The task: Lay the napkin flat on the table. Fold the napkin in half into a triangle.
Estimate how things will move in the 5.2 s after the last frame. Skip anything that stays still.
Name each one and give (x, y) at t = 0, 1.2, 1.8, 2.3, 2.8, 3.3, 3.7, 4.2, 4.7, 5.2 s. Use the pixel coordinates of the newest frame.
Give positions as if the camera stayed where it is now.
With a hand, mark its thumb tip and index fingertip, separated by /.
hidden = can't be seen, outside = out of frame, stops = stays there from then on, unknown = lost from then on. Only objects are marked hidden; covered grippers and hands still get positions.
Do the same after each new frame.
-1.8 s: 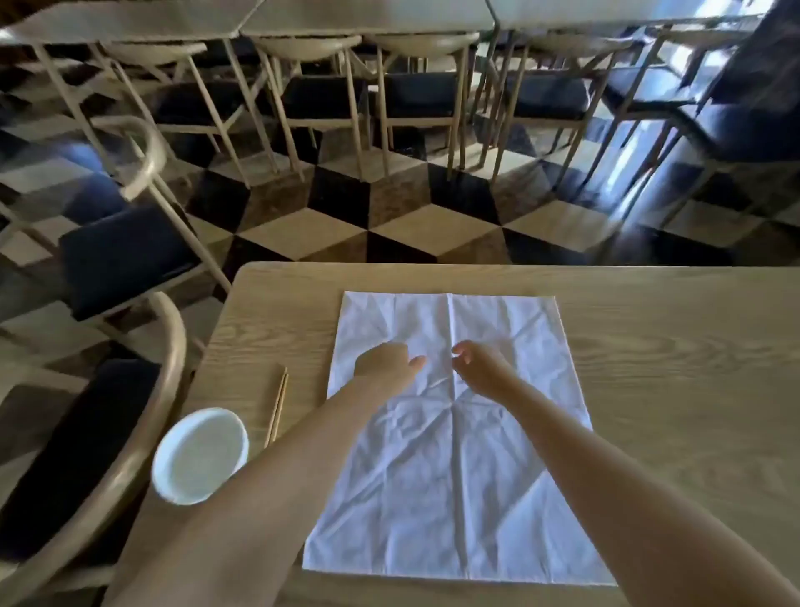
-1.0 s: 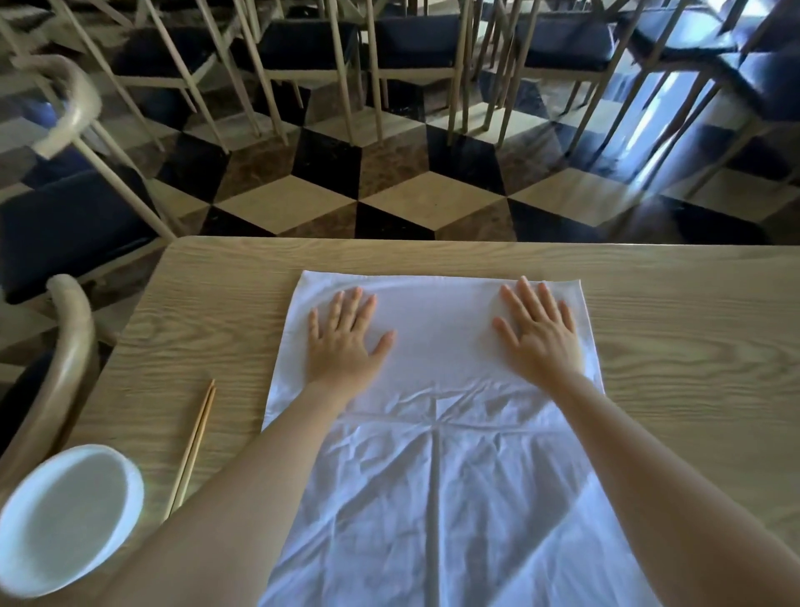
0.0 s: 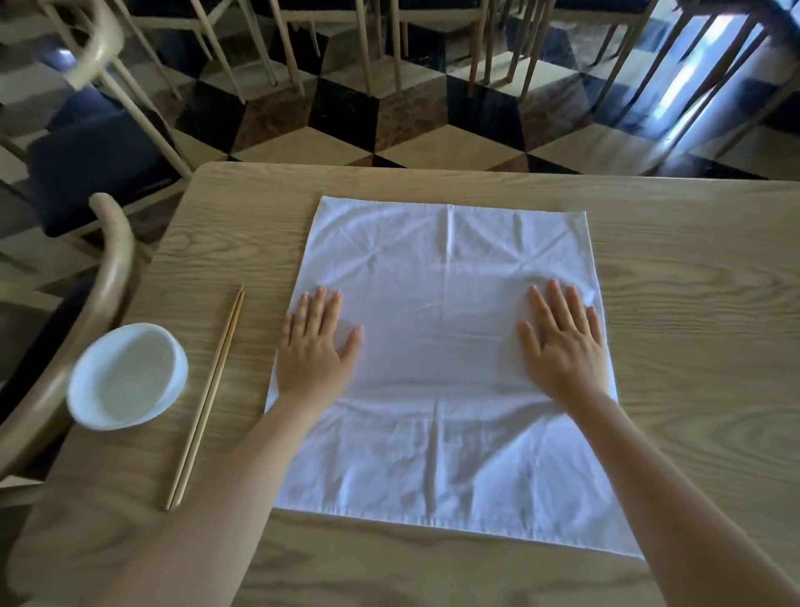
white cloth napkin: (442, 350) (442, 350) (442, 350) (448, 338) (435, 329) (386, 313) (376, 303) (366, 293) (378, 283) (378, 283)
left hand: (357, 329)/(332, 293) (467, 479)/(457, 428) (463, 476)/(455, 421) (527, 451)/(526, 429) (410, 319)/(390, 347) (319, 260)/(326, 256) (305, 259)/(306, 249) (305, 257)/(306, 244) (354, 286)/(348, 264) (358, 290)/(343, 261)
right hand: (525, 326)/(536, 288) (482, 494)/(485, 438) (604, 547)/(582, 489) (569, 420)/(560, 407) (448, 249)/(451, 252) (350, 191)/(352, 198) (342, 199)/(346, 207) (349, 198)/(351, 203) (345, 231)/(341, 215) (434, 237)/(431, 208)

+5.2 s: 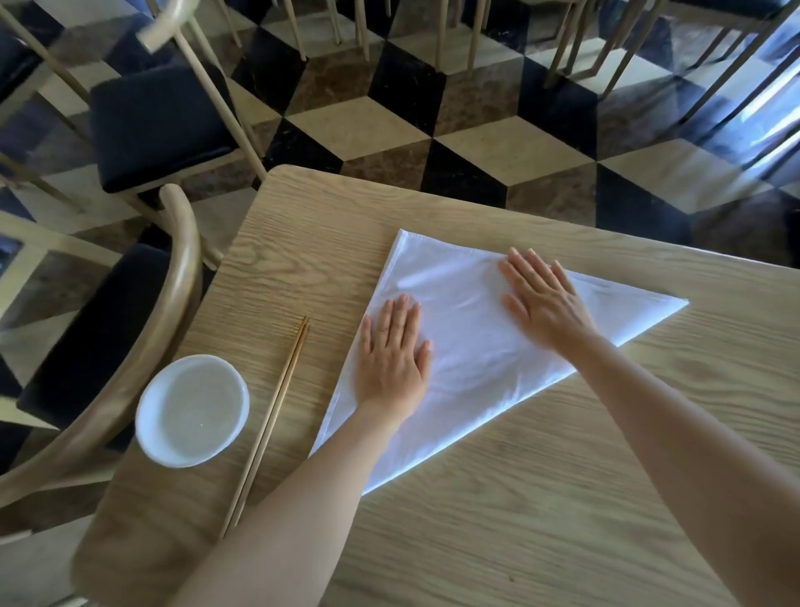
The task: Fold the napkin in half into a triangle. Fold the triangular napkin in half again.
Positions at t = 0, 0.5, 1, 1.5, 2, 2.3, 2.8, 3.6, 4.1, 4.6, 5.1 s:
white cloth napkin: (465, 350) (465, 350) (465, 350) (465, 350) (478, 364) (484, 359) (478, 331) (489, 325) (484, 330) (504, 338) (508, 354)
left hand: (424, 343)/(411, 305) (416, 418)/(393, 373) (417, 440)/(394, 392) (375, 477)/(368, 427) (316, 447)/(322, 438) (320, 374)/(333, 365) (384, 253)/(374, 214) (394, 244)/(387, 223) (434, 339)/(430, 298) (496, 423)/(462, 382) (444, 404)/(437, 361)
right hand: (510, 294)/(511, 259) (468, 382)/(466, 342) (441, 425)/(438, 375) (486, 444)/(482, 402) (489, 445)/(483, 432) (492, 425)/(493, 427) (500, 419)/(501, 420) (504, 405)/(511, 416) (509, 404)/(516, 412) (611, 380)/(607, 378) (460, 427)/(470, 382)

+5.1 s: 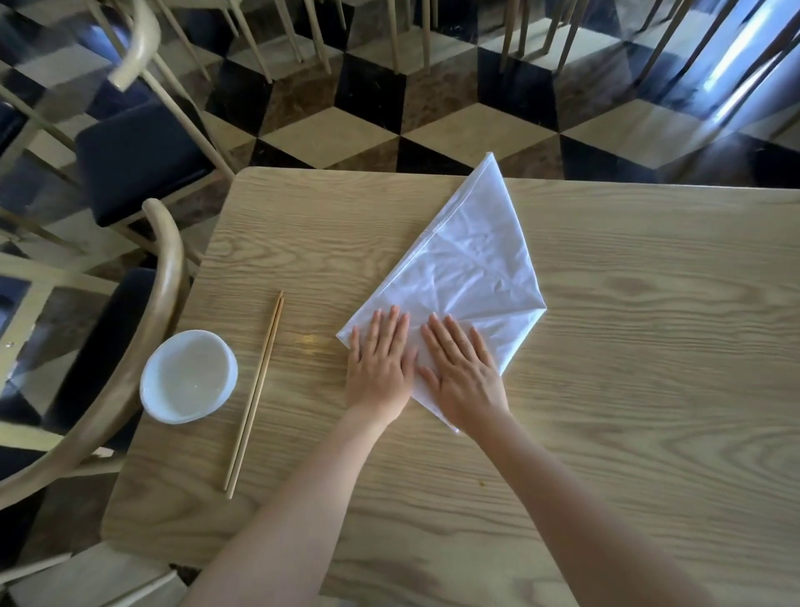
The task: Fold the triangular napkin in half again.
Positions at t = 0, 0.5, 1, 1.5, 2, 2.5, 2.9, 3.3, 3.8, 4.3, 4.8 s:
white cloth napkin: (460, 290) (460, 290) (448, 302) (470, 319) (465, 310) (465, 310) (469, 327) (471, 335) (486, 338) (484, 346) (492, 340)
left hand: (409, 348)/(399, 312) (407, 347)/(395, 310) (415, 361)/(392, 325) (471, 412)/(461, 368) (484, 417)/(482, 382) (479, 369)/(484, 344) (466, 252)/(492, 219) (481, 256)/(479, 254) (442, 360)/(469, 326) (418, 417)/(443, 391) (424, 428)/(435, 416)
right hand: (424, 364)/(431, 327) (510, 337)/(534, 296) (468, 415)/(468, 391) (591, 410)/(574, 399) (496, 343)/(505, 306) (524, 284)/(523, 260) (530, 284)/(533, 265) (533, 283)/(534, 263) (533, 279)/(534, 257) (531, 281)/(537, 255) (457, 428)/(460, 412)

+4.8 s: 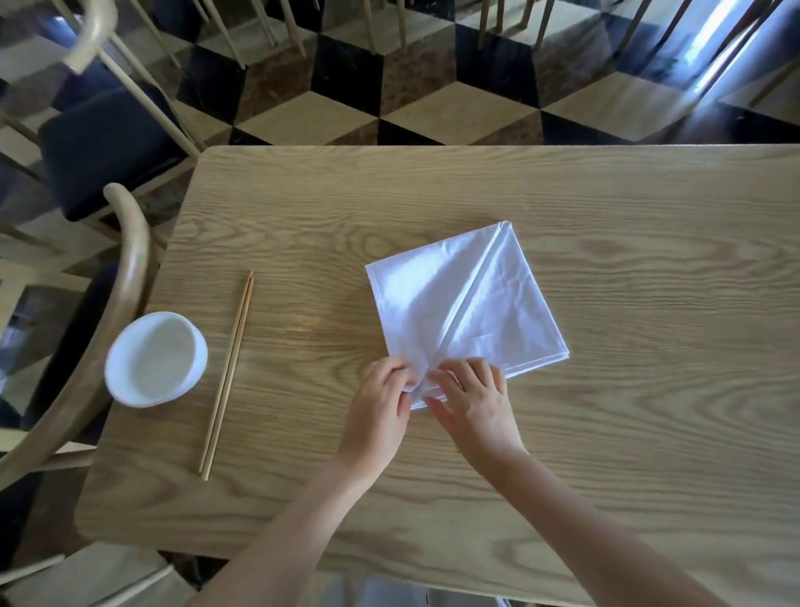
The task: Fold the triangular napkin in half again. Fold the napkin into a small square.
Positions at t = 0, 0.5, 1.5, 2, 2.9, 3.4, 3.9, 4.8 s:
white cloth napkin: (465, 307) (463, 308) (467, 304) (433, 325) stops
left hand: (399, 399)/(410, 386) (399, 385)/(411, 378) (396, 266)/(404, 255) (380, 373)/(366, 356) (419, 312)/(421, 277) (409, 295)/(404, 261) (326, 247)/(306, 231) (354, 262)/(366, 253)
right hand: (433, 397)/(435, 381) (432, 391)/(433, 376) (446, 393)/(429, 392) (532, 377)/(511, 368) (521, 371)/(506, 340) (478, 378)/(488, 336) (482, 384)/(494, 340) (481, 385)/(492, 340)

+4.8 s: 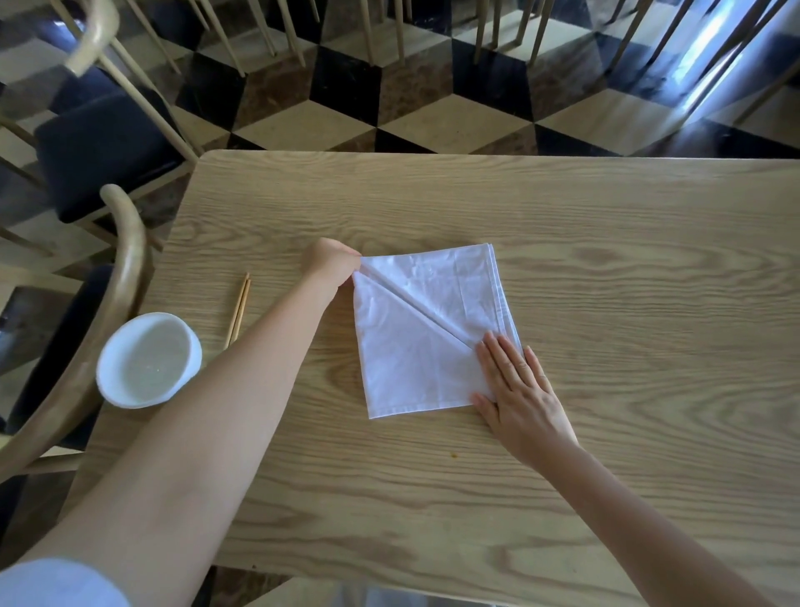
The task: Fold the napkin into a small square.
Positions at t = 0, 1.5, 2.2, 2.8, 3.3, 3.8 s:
white cloth napkin: (432, 328) (424, 328) (425, 326) (500, 320) (463, 353) (423, 292)
left hand: (351, 266)/(363, 257) (456, 416)/(461, 405) (445, 381)/(452, 369) (440, 286)/(411, 305) (418, 293)/(388, 304) (359, 282)/(338, 273)
right hand: (476, 389)/(487, 345) (500, 405)/(492, 396) (487, 388)/(485, 370) (483, 242)/(476, 222) (450, 247)/(450, 231) (417, 196)/(418, 191)

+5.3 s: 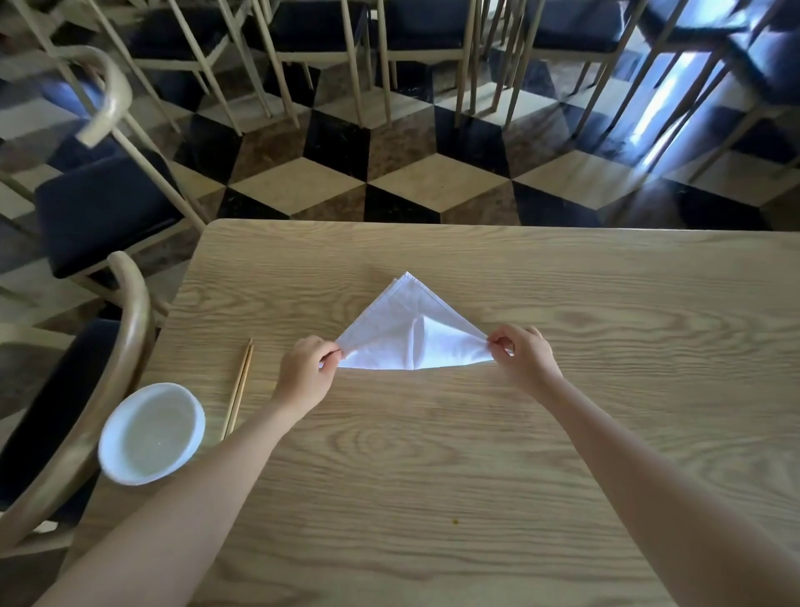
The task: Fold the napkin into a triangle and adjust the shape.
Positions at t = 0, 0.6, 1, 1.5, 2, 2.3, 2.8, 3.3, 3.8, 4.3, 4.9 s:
white cloth napkin: (412, 335) (408, 325) (404, 322) (406, 322) (406, 322) (407, 320) (421, 299) (425, 327) (416, 343) (424, 310) (432, 397)
left hand: (330, 354)/(339, 358) (331, 342)/(333, 346) (327, 341)/(328, 344) (390, 362)/(397, 323) (342, 345)/(366, 326) (341, 353)/(358, 336) (336, 282)/(337, 279) (352, 295)/(345, 305) (378, 259)/(386, 287) (368, 303)/(386, 288) (409, 407)/(422, 377)
right hand: (494, 347)/(487, 346) (491, 334)/(488, 334) (487, 331)/(486, 330) (438, 366)/(437, 330) (506, 365)/(479, 335) (493, 346)/(484, 340) (537, 267)/(523, 266) (522, 281)/(514, 280) (388, 284)/(394, 277) (466, 338)/(452, 350) (471, 388)/(459, 369)

